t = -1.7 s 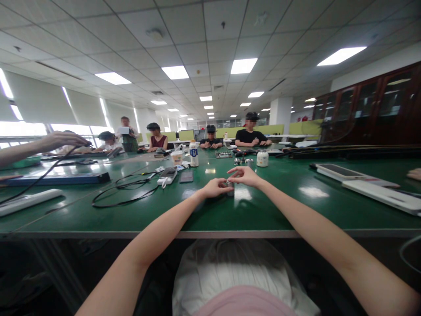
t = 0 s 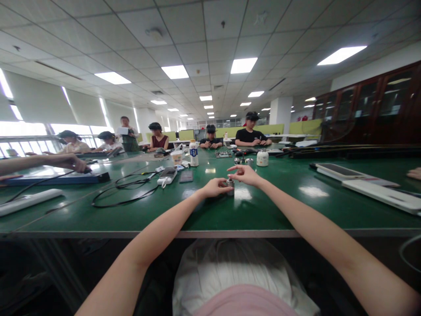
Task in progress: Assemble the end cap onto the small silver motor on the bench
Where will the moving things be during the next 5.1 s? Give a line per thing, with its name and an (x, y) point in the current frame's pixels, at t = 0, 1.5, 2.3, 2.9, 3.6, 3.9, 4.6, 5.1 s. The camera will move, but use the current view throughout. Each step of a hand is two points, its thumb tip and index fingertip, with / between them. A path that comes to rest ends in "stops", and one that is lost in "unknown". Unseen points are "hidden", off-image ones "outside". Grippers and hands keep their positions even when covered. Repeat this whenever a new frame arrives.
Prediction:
small motor end cap: (230, 177) (244, 186) (232, 172) (231, 180) stops
right hand: (228, 178)/(227, 172) (240, 177)/(238, 176) (231, 175)/(230, 168) (228, 171)/(229, 170) (229, 173)/(230, 175) (230, 173)/(231, 173) (231, 173)/(232, 174) (228, 178)/(230, 181)

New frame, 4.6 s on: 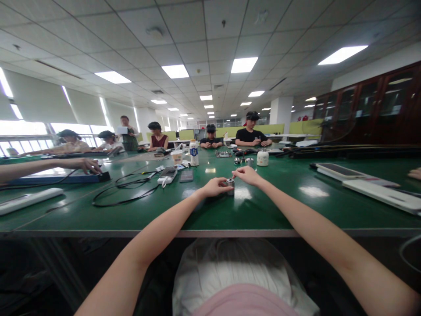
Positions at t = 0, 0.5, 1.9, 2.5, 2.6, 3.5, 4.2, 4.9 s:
small motor end cap: (231, 180) (230, 178) (240, 177) (230, 178) (230, 177) (236, 174) (241, 181) (230, 178)
right hand: (231, 173)/(232, 173) (228, 178)/(230, 180) (238, 176)/(237, 174) (228, 180)/(227, 173) (227, 179)/(227, 173) (234, 174)/(234, 170) (240, 176)/(239, 177) (228, 175)/(228, 171)

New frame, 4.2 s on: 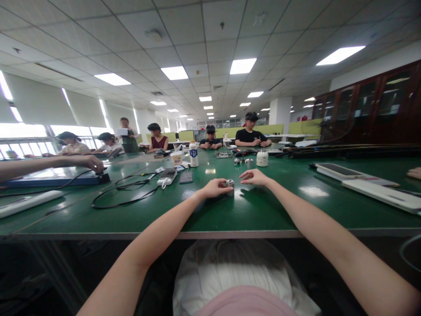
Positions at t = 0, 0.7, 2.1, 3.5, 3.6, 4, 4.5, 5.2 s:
small motor end cap: (241, 182) (230, 179) (240, 177) (229, 179) (230, 179) (229, 179) (242, 182) (232, 174)
right hand: (240, 177)/(239, 178) (228, 176)/(228, 172) (238, 174)/(237, 173) (228, 181)/(226, 173) (228, 180)/(227, 173) (227, 180)/(227, 173) (240, 178)/(239, 178) (231, 177)/(230, 171)

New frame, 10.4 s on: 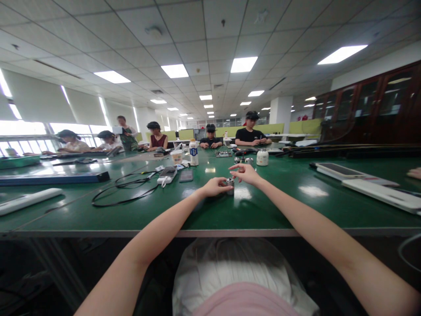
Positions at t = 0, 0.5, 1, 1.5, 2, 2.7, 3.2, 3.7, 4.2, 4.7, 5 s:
small motor end cap: (230, 180) (230, 180) (230, 177) (235, 170) (247, 184) (230, 175) (230, 178) stops
right hand: (228, 173)/(229, 170) (230, 172)/(228, 170) (227, 175)/(227, 171) (233, 171)/(234, 165) (245, 179)/(244, 179) (228, 177)/(227, 171) (227, 179)/(227, 173) (232, 166)/(231, 164) (228, 172)/(229, 179) (230, 170)/(231, 173) (227, 179)/(229, 179)

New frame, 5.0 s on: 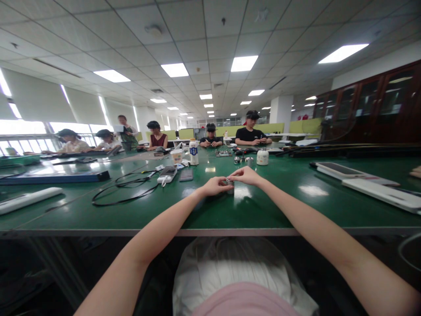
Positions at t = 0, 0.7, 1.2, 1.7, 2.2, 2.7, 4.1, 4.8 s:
small motor end cap: (229, 178) (244, 184) (233, 171) (229, 178) stops
left hand: (233, 188)/(232, 183) (233, 188)/(232, 184) (233, 187)/(232, 183) (233, 188)/(232, 183) (233, 185)/(232, 178) (231, 177)/(231, 177) (232, 176)/(230, 170) (225, 170)/(227, 168)
right hand: (227, 179)/(229, 179) (244, 180)/(243, 181) (232, 174)/(231, 168) (227, 179)/(226, 172) (232, 167)/(232, 166) (232, 170)/(231, 170) unknown

